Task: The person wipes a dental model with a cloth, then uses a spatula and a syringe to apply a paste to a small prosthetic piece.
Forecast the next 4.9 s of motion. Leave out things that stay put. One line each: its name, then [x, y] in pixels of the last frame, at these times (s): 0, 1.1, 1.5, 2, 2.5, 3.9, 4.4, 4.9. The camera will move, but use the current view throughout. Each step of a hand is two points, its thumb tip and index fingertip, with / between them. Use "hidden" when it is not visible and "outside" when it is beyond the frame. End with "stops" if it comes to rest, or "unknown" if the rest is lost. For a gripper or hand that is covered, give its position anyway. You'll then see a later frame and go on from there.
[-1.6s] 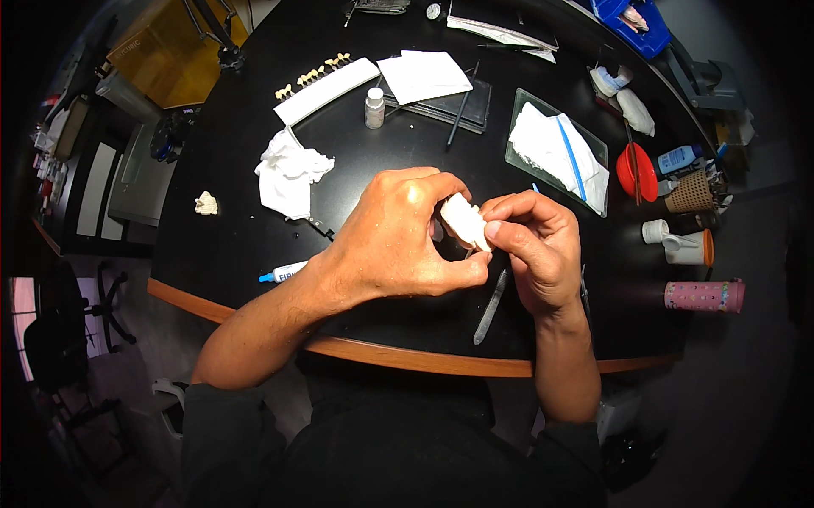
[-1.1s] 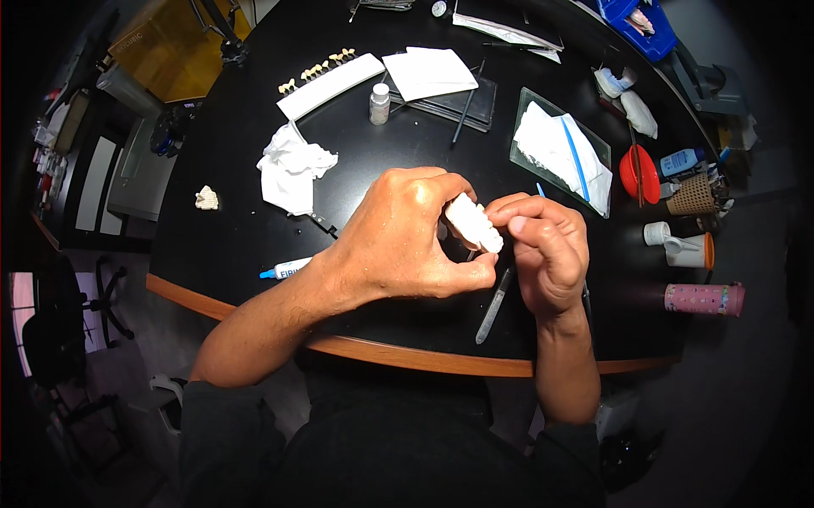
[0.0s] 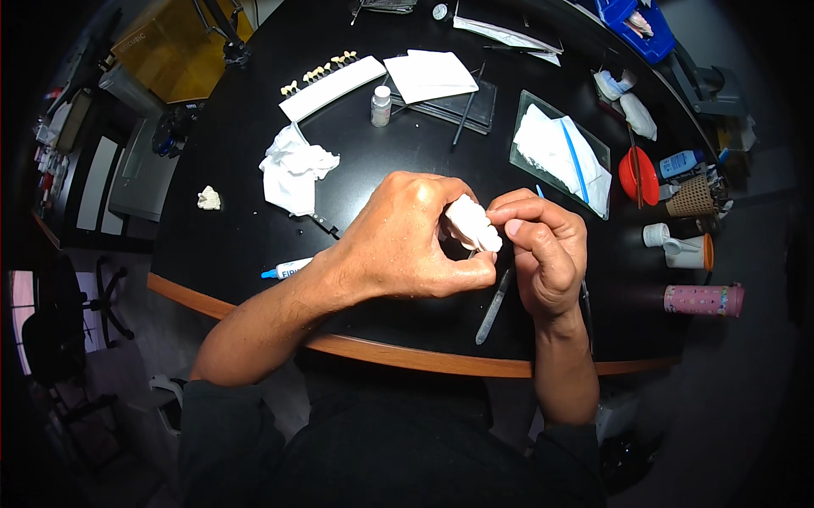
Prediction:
left hand: [478, 258]/[472, 214] [469, 253]/[467, 194] [474, 258]/[469, 199] [483, 246]/[482, 180] [489, 245]/[491, 173] [481, 254]/[466, 204] [483, 255]/[458, 222] [481, 255]/[456, 226]
right hand: [513, 226]/[491, 216] [491, 231]/[511, 189] [495, 230]/[501, 187] [492, 246]/[522, 190] [490, 252]/[545, 186] [495, 252]/[492, 223] [496, 248]/[488, 218] [502, 247]/[489, 217]

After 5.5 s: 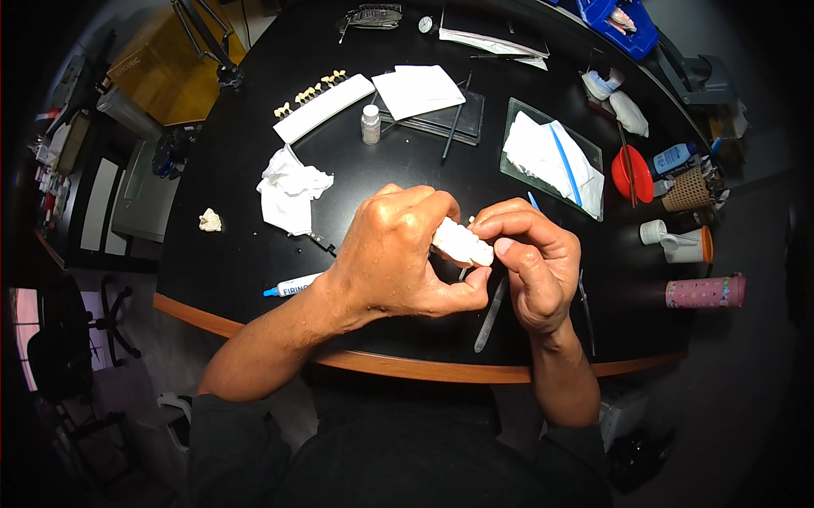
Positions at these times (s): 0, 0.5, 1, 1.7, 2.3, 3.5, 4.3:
white plaster dental model: [462, 243] [461, 243] [459, 243] [459, 242] [457, 242] [457, 241] [349, 85]
small dental crown: [487, 251] [485, 252] [486, 253] [481, 251] [476, 247] [473, 243] hidden
left hand: [465, 268]/[450, 228] [470, 265]/[441, 229] [467, 270]/[454, 235] [468, 267]/[441, 231] [465, 262]/[435, 230] [458, 263]/[432, 232] [380, 90]/[362, 70]
right hand: [506, 247]/[478, 235] [503, 243]/[477, 233] [503, 244]/[476, 231] [497, 244]/[476, 231] [488, 244]/[474, 232] [481, 244]/[473, 232] [475, 217]/[478, 216]

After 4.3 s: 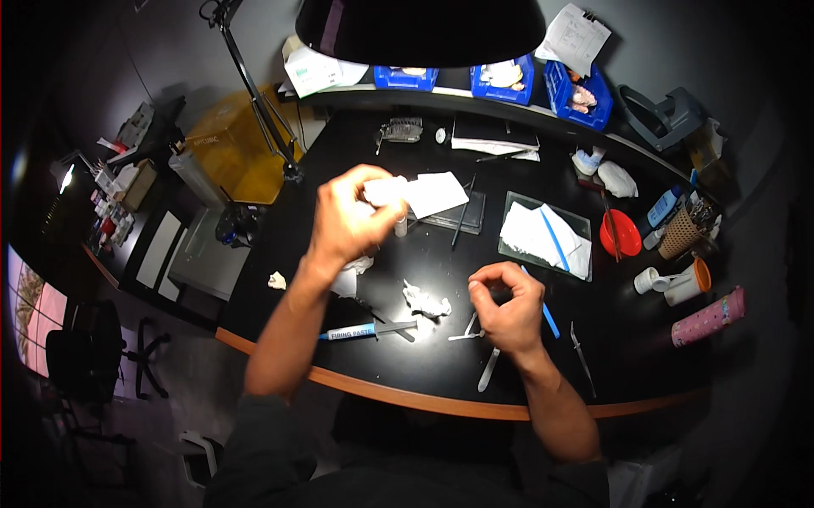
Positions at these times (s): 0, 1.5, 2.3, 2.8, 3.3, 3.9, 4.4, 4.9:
large crumpled white tissue: [350, 273] [350, 273] [467, 264] [469, 262] [474, 266] [476, 269] [473, 263] [468, 259]
left hand: [405, 196]/[394, 181] [347, 212]/[343, 200] [452, 280]/[456, 271] [453, 288]/[463, 279] stops
right hand: [475, 283]/[477, 282] [476, 278]/[476, 275] [470, 282]/[492, 250] [474, 279]/[498, 256] stops

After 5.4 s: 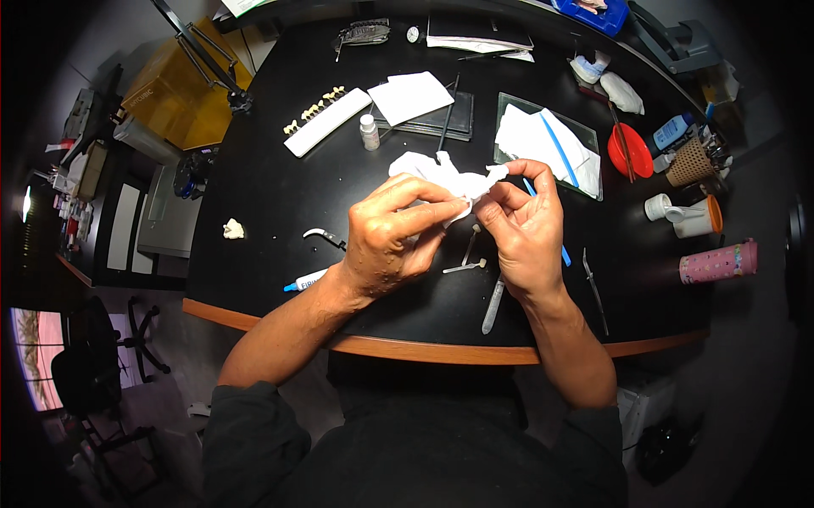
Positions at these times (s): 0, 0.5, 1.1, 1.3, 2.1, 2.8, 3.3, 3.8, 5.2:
large crumpled white tissue: [445, 178] [455, 192] [461, 203] [461, 205] [343, 167] [357, 175] [363, 177] [365, 181] [355, 185]
small crumpled white tissue: [411, 227] [411, 227] [411, 227] [411, 227] [411, 227] [411, 231] [428, 232] [419, 222] hidden
left hand: [444, 217]/[460, 204] [437, 187]/[438, 179] [448, 207]/[451, 195] [444, 215]/[449, 202] [316, 127]/[321, 129] [340, 140]/[341, 136] [339, 140]/[341, 138] [347, 148]/[349, 140] [336, 165]/[336, 161]
right hand: [474, 199]/[503, 167] [476, 197]/[499, 167] [470, 202]/[495, 168] [468, 207]/[493, 168] [446, 230]/[446, 222] [432, 233]/[433, 226] [442, 206]/[462, 228] [451, 199]/[453, 201] [367, 183]/[365, 173]

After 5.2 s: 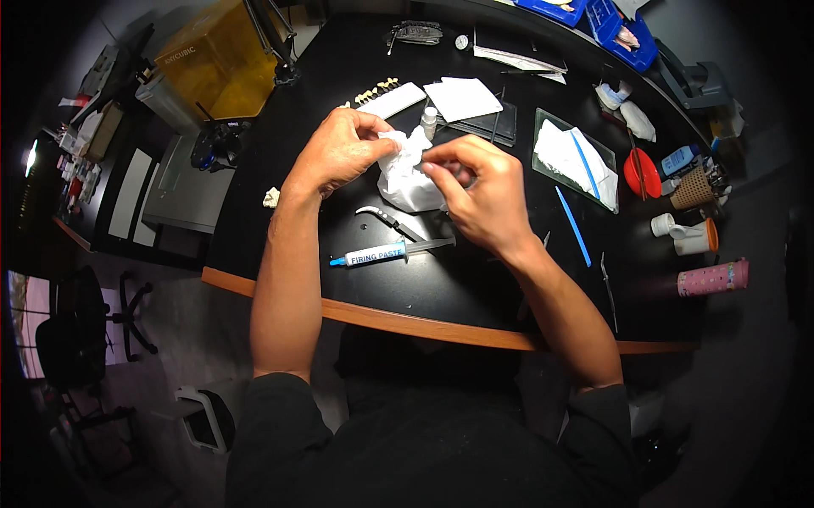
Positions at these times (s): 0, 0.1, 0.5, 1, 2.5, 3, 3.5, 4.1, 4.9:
small crumpled white tissue: hidden hidden hidden hidden [534, 189] [543, 198] [537, 197] [535, 216] [558, 202]
left hand: [393, 149]/[391, 146] [394, 149]/[391, 147] [397, 143]/[395, 140] [373, 151]/[373, 145] [491, 177]/[493, 167] [523, 202]/[523, 195] [516, 223]/[507, 216] [528, 192]/[525, 190] [520, 203]/[521, 196]
right hand: [430, 167]/[429, 158] [422, 158]/[420, 149] [411, 149]/[413, 139] [436, 188]/[434, 185] [545, 186]/[532, 175] [546, 201]/[536, 180] [551, 191]/[526, 179] [531, 207]/[517, 205] [543, 203]/[545, 197]

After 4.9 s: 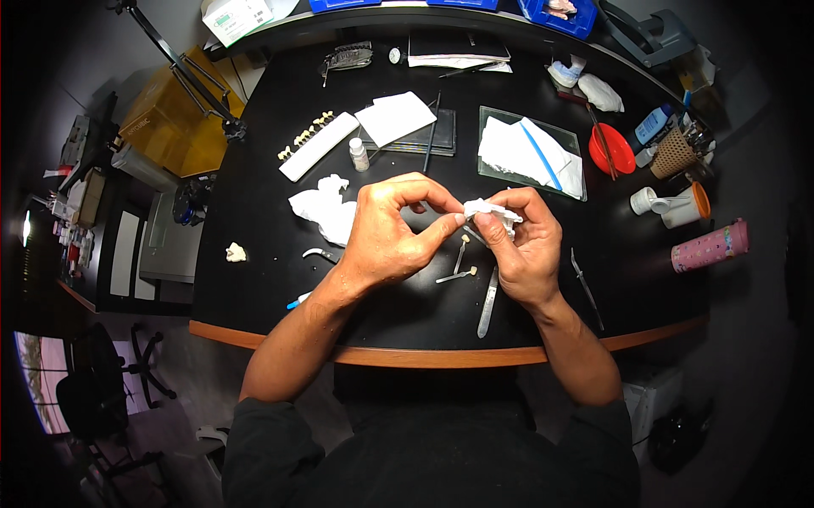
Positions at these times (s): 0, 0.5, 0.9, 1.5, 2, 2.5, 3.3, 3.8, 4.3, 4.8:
small crumpled white tissue: [492, 213] [488, 228] [484, 234] [481, 230] [479, 225] [483, 239] [486, 238] [483, 235] [480, 232] [504, 243]
left hand: [457, 220]/[455, 212] [472, 225]/[471, 208] [474, 241]/[483, 212] [463, 224]/[466, 201] [465, 231]/[455, 224] [468, 217]/[456, 242] [467, 223]/[463, 230] [469, 227]/[451, 243] [453, 220]/[437, 227] [460, 222]/[467, 214]
right hand: [480, 215]/[482, 208] [490, 218]/[474, 214] [484, 215]/[470, 235] [483, 210]/[462, 220] [482, 215]/[467, 234] [467, 234]/[470, 220] [472, 230]/[472, 213] [466, 240]/[477, 243] [487, 214]/[486, 252] [475, 225]/[465, 240]

